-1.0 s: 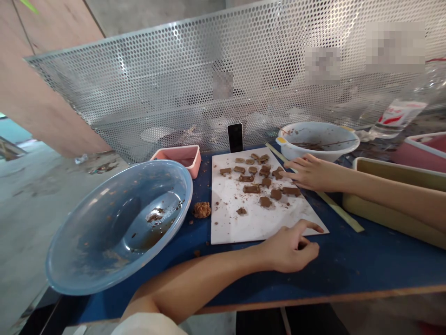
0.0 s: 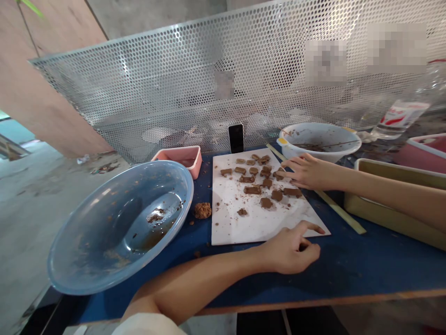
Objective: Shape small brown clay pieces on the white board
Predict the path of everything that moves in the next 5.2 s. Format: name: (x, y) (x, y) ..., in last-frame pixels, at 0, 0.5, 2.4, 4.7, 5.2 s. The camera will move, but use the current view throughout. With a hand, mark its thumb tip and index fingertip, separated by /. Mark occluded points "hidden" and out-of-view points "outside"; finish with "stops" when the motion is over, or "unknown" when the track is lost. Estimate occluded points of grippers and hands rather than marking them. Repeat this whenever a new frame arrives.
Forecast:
left hand: (319, 254)/(325, 235) (321, 253)/(325, 237) (309, 204)/(336, 207) unknown
right hand: (291, 175)/(281, 174) (290, 177)/(279, 169) (292, 306)/(313, 232) (327, 287)/(331, 212) (355, 291)/(357, 211)

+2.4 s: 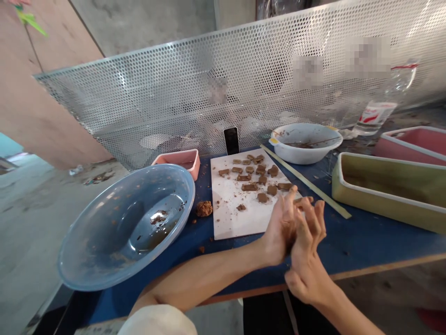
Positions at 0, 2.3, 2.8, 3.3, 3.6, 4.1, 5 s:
right hand: (287, 276)/(300, 212) (314, 257)/(314, 195) (336, 256)/(334, 192) (326, 263)/(329, 205) (310, 250)/(311, 196) (326, 229)/(336, 185) (291, 228)/(285, 218)

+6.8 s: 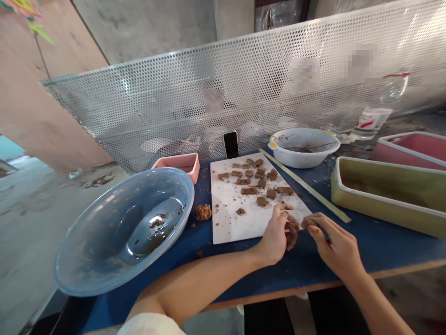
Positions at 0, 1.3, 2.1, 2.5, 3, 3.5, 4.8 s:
left hand: (289, 211)/(291, 210) (289, 210)/(292, 211) (288, 209)/(290, 210) (288, 210)/(290, 210) (289, 209)/(290, 209) (289, 210)/(290, 209) (294, 206)/(297, 225)
right hand: (307, 224)/(305, 229) (311, 222)/(306, 223) (301, 223)/(317, 231) (315, 220)/(305, 211) (310, 220)/(310, 217) (317, 220)/(310, 231) (300, 221)/(294, 213)

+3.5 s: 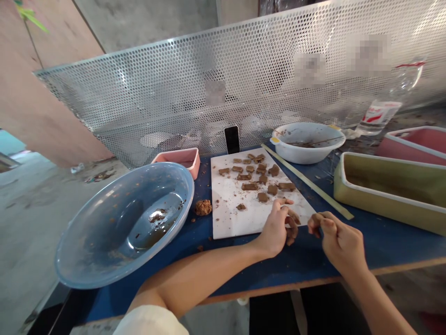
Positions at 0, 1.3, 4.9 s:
left hand: (291, 206)/(292, 205) (296, 203)/(298, 221) (235, 123)/(250, 120)
right hand: (319, 216)/(311, 227) (301, 217)/(296, 209) (266, 102)/(248, 108)

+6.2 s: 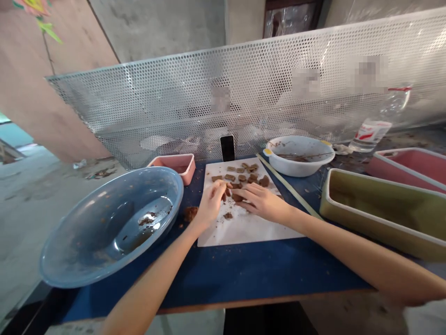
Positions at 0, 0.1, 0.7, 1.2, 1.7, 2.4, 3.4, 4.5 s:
flat rounded brown clay piece: (250, 208) (250, 208) (250, 208) (250, 209) (250, 208) (246, 201) (242, 203) (240, 208)
left hand: (226, 184)/(230, 194) (229, 194)/(232, 198) (245, 211)/(239, 214) (247, 212)/(237, 215) (245, 209)/(234, 215) (244, 207)/(236, 211) (247, 210)/(239, 213) (251, 224)/(245, 208)
right hand: (237, 205)/(228, 199) (239, 210)/(231, 198) (239, 227)/(239, 209) (243, 213)/(241, 207) (239, 214)/(239, 202) (243, 207)/(245, 201) (243, 208)/(249, 212) (242, 214)/(245, 217)

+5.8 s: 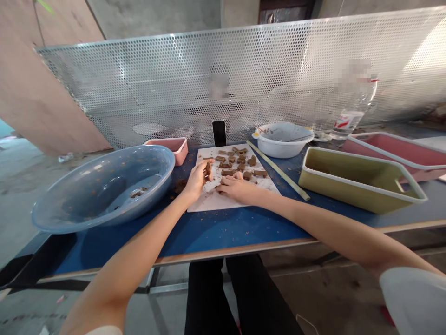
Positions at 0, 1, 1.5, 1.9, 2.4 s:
flat rounded brown clay piece: (208, 170) (220, 187) (220, 183) (214, 180) (213, 181)
left hand: (210, 162)/(214, 163) (230, 166)/(220, 181) (229, 167)/(220, 180) (221, 163)/(215, 176) (215, 161)/(223, 173)
right hand: (220, 191)/(218, 191) (221, 180)/(223, 181) (221, 188)/(224, 171) (232, 178)/(229, 166) (231, 179)/(229, 168)

